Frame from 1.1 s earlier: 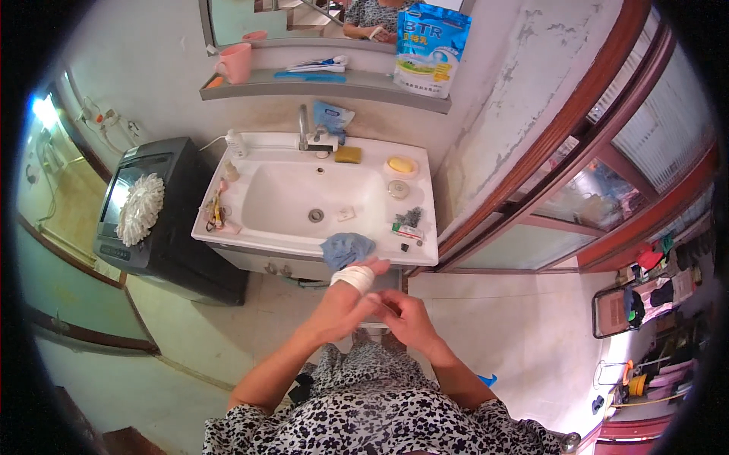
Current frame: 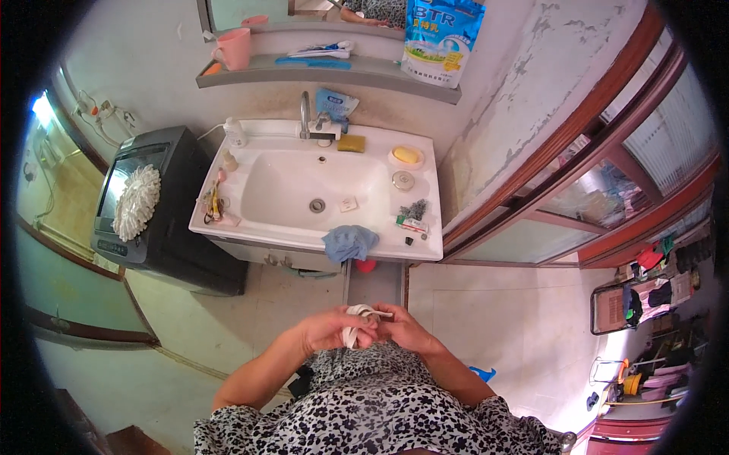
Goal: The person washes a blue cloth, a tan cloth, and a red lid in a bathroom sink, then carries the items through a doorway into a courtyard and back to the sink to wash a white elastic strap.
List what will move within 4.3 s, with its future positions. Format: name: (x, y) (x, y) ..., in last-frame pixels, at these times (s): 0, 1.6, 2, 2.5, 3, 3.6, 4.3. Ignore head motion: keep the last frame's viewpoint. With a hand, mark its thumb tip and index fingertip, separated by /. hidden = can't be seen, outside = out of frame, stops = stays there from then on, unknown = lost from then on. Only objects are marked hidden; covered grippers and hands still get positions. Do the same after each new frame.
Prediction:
white elastic strap: (357, 323) (348, 303) (367, 314) (360, 296) (371, 305) (366, 309) (364, 307)
left hand: (368, 320)/(374, 324) (339, 297)/(339, 295) (352, 307)/(357, 311) (346, 297)/(349, 297) (355, 304)/(357, 298) (350, 295)/(349, 290) (356, 302)/(360, 299)
right hand: (372, 326)/(365, 314) (350, 310)/(348, 303) (363, 289)/(355, 293) (366, 300)/(364, 288) (379, 301)/(378, 291) (375, 302)/(373, 293) (370, 296)/(370, 279)

